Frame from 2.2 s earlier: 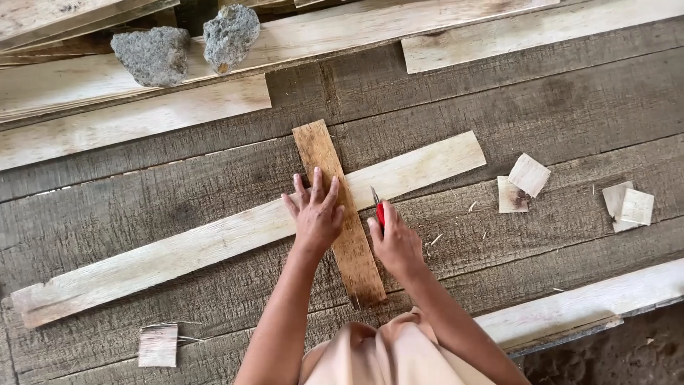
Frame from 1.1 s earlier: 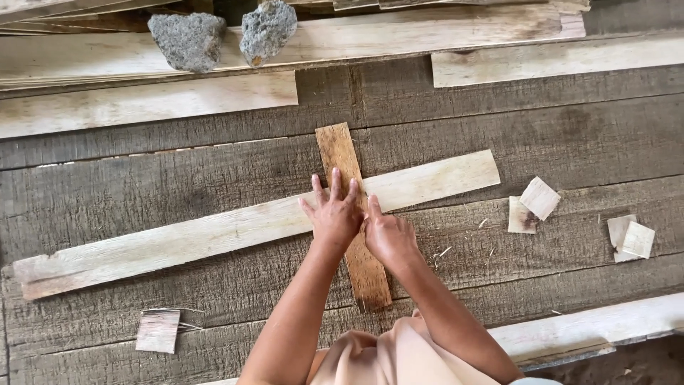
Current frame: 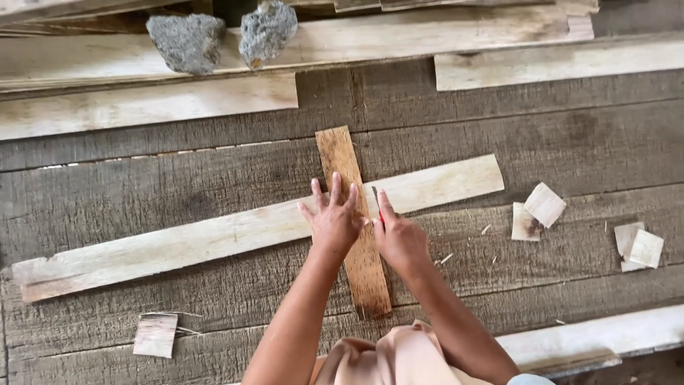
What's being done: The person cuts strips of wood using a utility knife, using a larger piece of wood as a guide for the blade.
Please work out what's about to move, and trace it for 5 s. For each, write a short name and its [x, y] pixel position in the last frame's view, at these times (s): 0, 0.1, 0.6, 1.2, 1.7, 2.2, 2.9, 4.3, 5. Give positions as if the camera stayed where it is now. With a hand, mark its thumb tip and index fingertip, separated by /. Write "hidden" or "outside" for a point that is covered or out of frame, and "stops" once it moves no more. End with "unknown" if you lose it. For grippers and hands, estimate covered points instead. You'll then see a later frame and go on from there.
red utility knife: [379, 212] [374, 210] hidden hidden [372, 208] [380, 227] [391, 255] [415, 281] [471, 219]
left hand: [365, 222]/[355, 188] [365, 221]/[355, 188] [361, 221]/[354, 189] [365, 222]/[354, 187] [363, 222]/[354, 189] [362, 219]/[354, 188] [367, 224]/[356, 188] [357, 220]/[361, 189] [418, 217]/[424, 191]
right hand: [378, 222]/[384, 195] [372, 216]/[377, 191] [370, 215]/[372, 190] [380, 258]/[381, 232] [371, 213]/[377, 189] [368, 218]/[371, 192] [389, 263]/[392, 240] [525, 188]/[547, 181] [448, 221]/[470, 193]

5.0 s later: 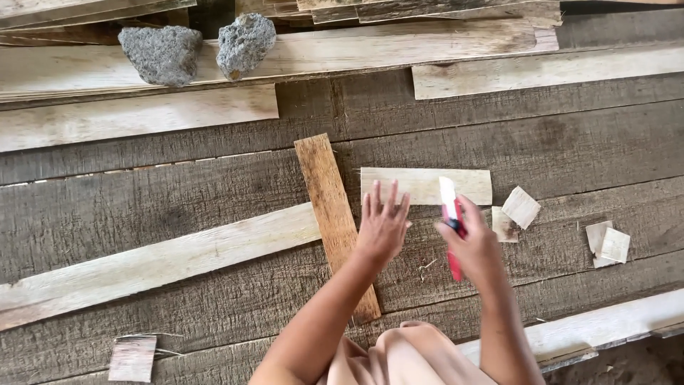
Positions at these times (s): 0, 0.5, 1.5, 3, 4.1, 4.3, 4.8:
red utility knife: [453, 227] [370, 195] [420, 285] stops
short pale wood strip: [425, 186] [424, 184] [432, 190] [381, 115] [348, 89] stops
left hand: [402, 225]/[407, 199] [395, 226]/[400, 205] [373, 195]/[389, 172] [359, 213]/[355, 201] [291, 136]/[281, 117] [291, 133]/[281, 116] [285, 126]/[283, 109]
right hand: [431, 228]/[451, 200] [365, 211]/[370, 180] [414, 272]/[424, 251] [363, 148]/[391, 100] [403, 122]/[421, 108] [403, 115]/[418, 101] [403, 114]/[412, 99]

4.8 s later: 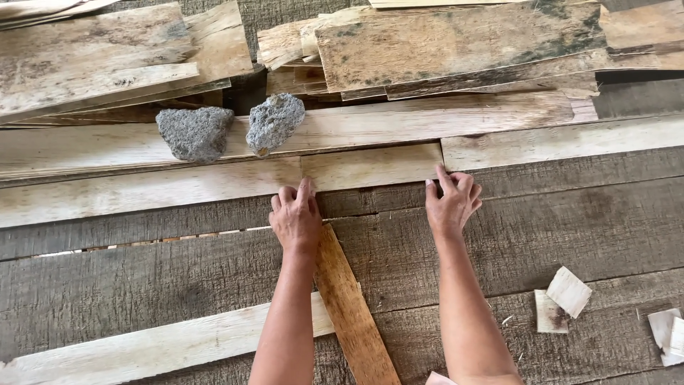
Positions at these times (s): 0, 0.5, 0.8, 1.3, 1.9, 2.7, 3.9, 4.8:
red utility knife: [452, 381] [452, 381] [452, 381] [452, 381] [452, 381] [452, 381] [452, 381] [489, 343]
brown wooden guide board: [351, 312] [351, 312] [351, 312] [351, 312] [351, 312] [351, 312] [429, 269] [500, 269]
long pale wood strip: [160, 346] [160, 346] [160, 346] [160, 346] [160, 346] [160, 346] [162, 365] outside
short pale wood strip: [372, 167] [371, 164] [370, 164] [369, 165] [371, 165] [371, 168] [366, 247] [366, 247]
left hand: [309, 199]/[307, 182] [311, 196]/[307, 178] [310, 192]/[304, 173] [311, 190]/[303, 164] [312, 191]/[304, 161] [316, 194]/[299, 161] [258, 360]/[247, 320] outside/[300, 379]
right hand: [431, 184]/[440, 169] [432, 180]/[438, 163] [431, 180]/[436, 159] [430, 181]/[436, 159] [430, 181]/[435, 159] [431, 181]/[435, 156] [447, 364]/[476, 326] [457, 361]/[491, 336]

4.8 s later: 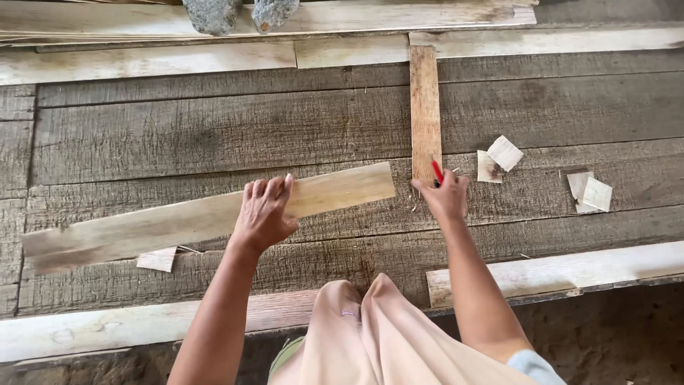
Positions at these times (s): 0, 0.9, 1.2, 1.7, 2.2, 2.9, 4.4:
red utility knife: [437, 173] [443, 253] [437, 254] [434, 256] [432, 256] [440, 254] [451, 193]
long pale wood strip: [212, 217] [261, 274] [260, 276] [258, 277] [261, 274] [266, 274] [270, 277]
left hand: [291, 223]/[290, 181] [329, 287]/[330, 248] [327, 289]/[329, 249] [325, 289]/[328, 249] [325, 289]/[328, 249] [308, 290]/[306, 258] [317, 285]/[319, 263]
right hand: [412, 186]/[441, 176] [432, 266]/[433, 257] [429, 271]/[427, 263] [428, 272]/[426, 264] [425, 270]/[426, 260] [432, 266]/[431, 256] [425, 205]/[438, 204]

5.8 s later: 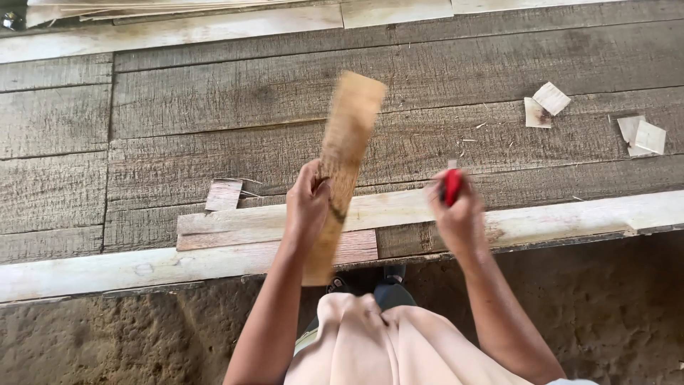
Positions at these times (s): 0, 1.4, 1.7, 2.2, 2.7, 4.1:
red utility knife: [451, 186] [406, 217] [390, 224] [389, 225] [412, 211] [379, 210]
left hand: [330, 187]/[323, 160] [352, 235]/[351, 204] [354, 235]/[351, 203] [355, 235]/[351, 204] [356, 235]/[357, 207] [348, 234]/[366, 210]
right hand: [427, 191]/[432, 182] [395, 230]/[405, 207] [378, 237]/[392, 209] [378, 237]/[393, 209] [400, 215]/[405, 209] [377, 214]/[383, 213]

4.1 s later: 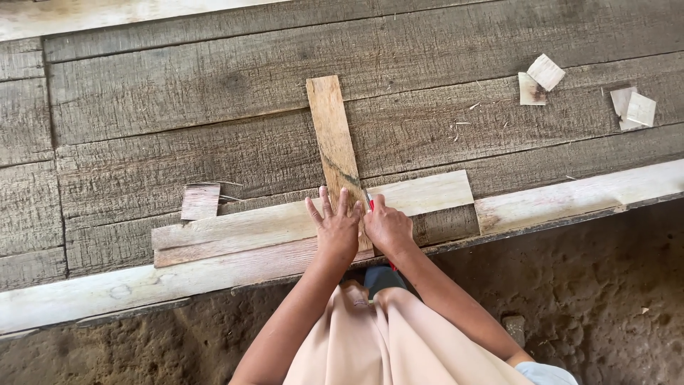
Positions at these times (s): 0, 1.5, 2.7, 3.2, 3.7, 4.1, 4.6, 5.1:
red utility knife: [372, 207] [373, 209] [377, 242] [370, 206] [369, 205] [378, 230] [377, 243] [370, 205]
right hand: [370, 213]/[376, 210] [371, 218]/[377, 214] [381, 257]/[384, 253] [366, 211]/[372, 211] [369, 212]/[373, 209] [364, 221]/[375, 220] [379, 252]/[384, 252] [368, 208]/[373, 209]

